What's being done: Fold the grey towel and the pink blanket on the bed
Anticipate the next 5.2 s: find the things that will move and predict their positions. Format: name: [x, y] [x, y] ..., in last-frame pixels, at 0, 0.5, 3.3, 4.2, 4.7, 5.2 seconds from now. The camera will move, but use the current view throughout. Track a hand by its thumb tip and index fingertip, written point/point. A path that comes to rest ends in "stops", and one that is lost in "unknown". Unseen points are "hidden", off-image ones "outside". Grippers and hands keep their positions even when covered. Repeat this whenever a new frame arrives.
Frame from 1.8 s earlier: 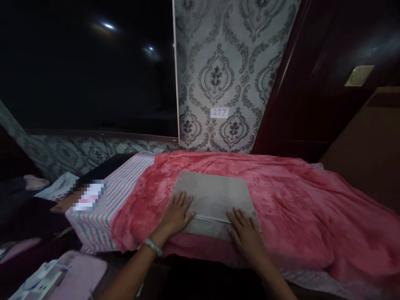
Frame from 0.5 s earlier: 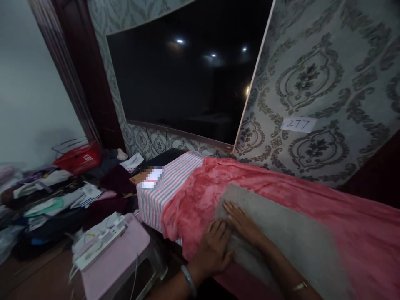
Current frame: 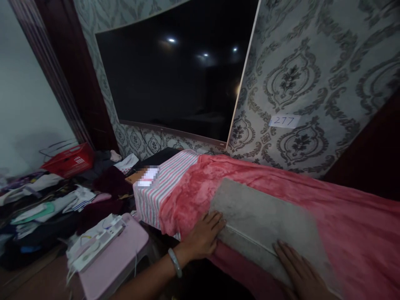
left hand: [212, 240]/[228, 222] [217, 230]/[226, 223] unknown
right hand: [287, 277]/[276, 250] [257, 251]/[241, 226] unknown

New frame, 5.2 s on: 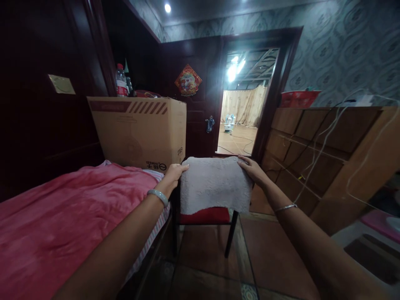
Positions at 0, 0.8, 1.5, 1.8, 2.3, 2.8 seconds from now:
grey towel: [216, 182] [212, 183] [212, 185] [212, 185] [205, 193] hidden
left hand: [193, 165]/[186, 169] [189, 165]/[183, 169] [200, 186]/[205, 162] [198, 186]/[200, 163] outside/[123, 274] unknown
right hand: [237, 161]/[236, 157] [237, 159]/[233, 157] [215, 182]/[216, 158] [215, 183]/[216, 158] unknown

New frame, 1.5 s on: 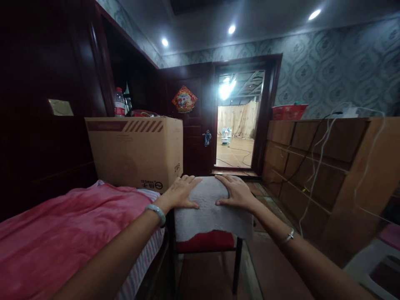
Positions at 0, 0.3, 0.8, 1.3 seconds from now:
grey towel: [211, 207] [211, 207] [204, 218] hidden
left hand: [199, 208]/[203, 181] [197, 208]/[198, 181] outside unknown

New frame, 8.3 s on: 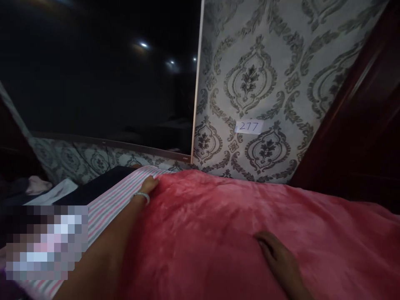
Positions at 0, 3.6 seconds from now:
pink blanket: [250, 233] [261, 236]
left hand: [159, 179]/[156, 181] [236, 259]/[232, 244]
right hand: [261, 241]/[253, 239] outside

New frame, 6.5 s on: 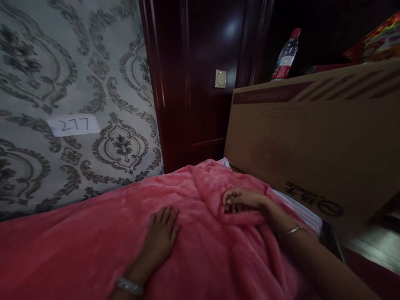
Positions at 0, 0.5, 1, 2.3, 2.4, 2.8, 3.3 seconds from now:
pink blanket: [138, 242] [133, 244] [122, 249] [134, 247] [133, 248] [137, 243] [138, 250]
left hand: [176, 224]/[177, 211] [177, 226]/[178, 213] [175, 220]/[173, 215] [178, 230]/[180, 216] [178, 229]/[180, 215] [178, 224]/[178, 212] outside/[198, 289]
right hand: [226, 202]/[226, 203] [219, 173]/[214, 170] [200, 191]/[191, 195] [217, 155]/[226, 148] [215, 162]/[221, 154] [265, 198]/[263, 196] [307, 196]/[306, 196]

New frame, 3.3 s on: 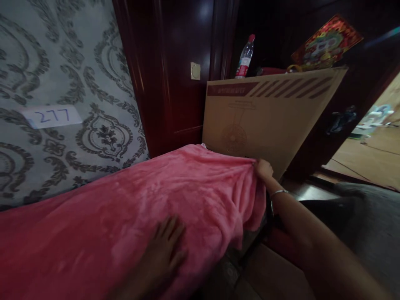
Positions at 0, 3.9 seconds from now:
pink blanket: [134, 221] [122, 291]
right hand: [253, 165]/[253, 165] outside/[173, 293]

